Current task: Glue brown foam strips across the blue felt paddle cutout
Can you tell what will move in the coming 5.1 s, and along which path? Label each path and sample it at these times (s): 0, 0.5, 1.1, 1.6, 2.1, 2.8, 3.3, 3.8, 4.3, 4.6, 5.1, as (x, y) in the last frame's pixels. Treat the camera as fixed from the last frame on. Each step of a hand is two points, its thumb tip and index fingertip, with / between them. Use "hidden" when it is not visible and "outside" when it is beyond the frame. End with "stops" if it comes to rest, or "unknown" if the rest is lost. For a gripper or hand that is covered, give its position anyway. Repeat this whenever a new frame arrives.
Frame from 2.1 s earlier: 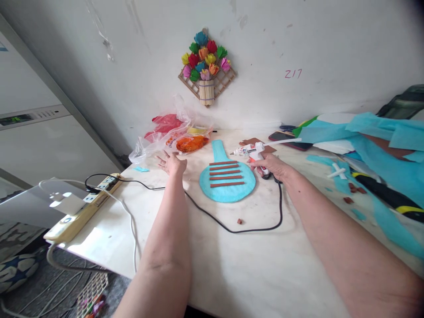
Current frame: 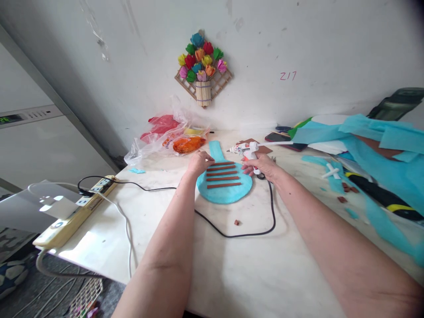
brown foam strip: (221, 163) (221, 163) (221, 163) (217, 152) stops
right hand: (242, 163)/(243, 160) (243, 163)/(243, 161) (242, 163)/(243, 161) (247, 157)/(246, 156) (246, 155)/(246, 161) (240, 157)/(241, 161) (242, 155)/(244, 159) (246, 152)/(248, 157) (241, 156)/(245, 160) (242, 155)/(245, 158) (244, 153)/(243, 156)

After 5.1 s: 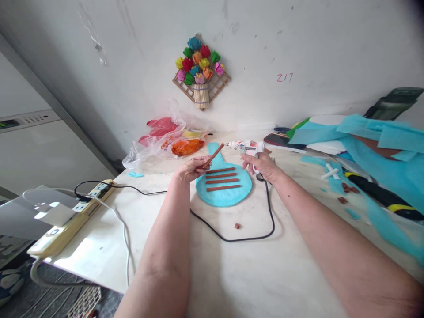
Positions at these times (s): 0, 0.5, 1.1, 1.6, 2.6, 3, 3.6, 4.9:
white hot glue gun: (251, 148) (247, 149) (249, 148) (251, 147) (251, 147) (247, 151) (249, 149) (244, 152)
right hand: (243, 155)/(242, 158) (239, 158)/(238, 156) (240, 155)/(242, 158) (242, 154)/(244, 157) (242, 153)/(245, 158) (237, 157)/(241, 159) (240, 156)/(242, 159) (235, 160)/(237, 162)

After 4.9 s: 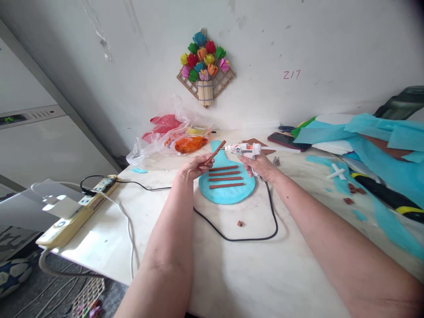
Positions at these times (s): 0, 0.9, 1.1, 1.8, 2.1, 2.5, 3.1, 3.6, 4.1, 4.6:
white hot glue gun: (248, 150) (246, 150) (243, 152) (244, 152) (250, 150) (242, 154) (243, 152) (238, 155) stops
right hand: (239, 158)/(240, 160) (237, 159)/(237, 159) (235, 160)/(236, 161) (235, 161)/(238, 162) (240, 157)/(244, 160) (234, 163)/(238, 165) (234, 162)/(239, 164) (230, 165)/(234, 167) (229, 165)/(233, 167) (228, 166)/(231, 165)

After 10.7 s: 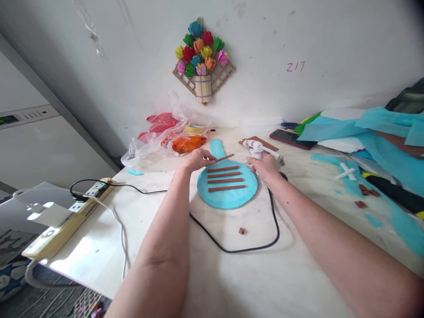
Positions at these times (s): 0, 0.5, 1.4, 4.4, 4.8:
white hot glue gun: (255, 148) (254, 148) (253, 148) (244, 146) (244, 146)
left hand: (214, 163)/(216, 161) (215, 164)/(216, 163) (216, 166)/(217, 164) (207, 157)/(206, 168) (207, 157)/(206, 168)
right hand: (247, 158)/(249, 157) (247, 158)/(249, 156) (248, 157)/(249, 156) (238, 153)/(241, 151) (237, 153)/(241, 151)

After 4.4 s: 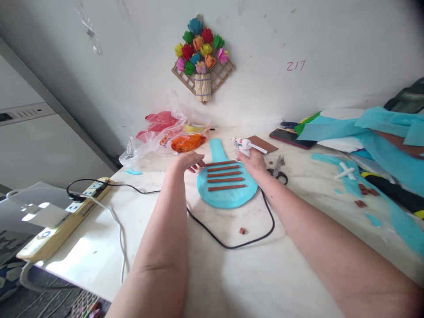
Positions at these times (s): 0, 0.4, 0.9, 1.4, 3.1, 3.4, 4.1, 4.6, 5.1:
left hand: (207, 156)/(206, 168) (207, 157)/(206, 167) (209, 160)/(206, 168) (208, 161)/(206, 169) (205, 149)/(205, 152) (211, 143)/(215, 147) (214, 147)/(220, 153) (220, 156)/(219, 159) (223, 162)/(221, 161)
right hand: (238, 152)/(241, 150) (237, 153)/(241, 151) (237, 153)/(240, 150) (237, 153)/(240, 150) (239, 146)/(241, 145) (236, 143)/(235, 145) (234, 145)/(233, 145) stops

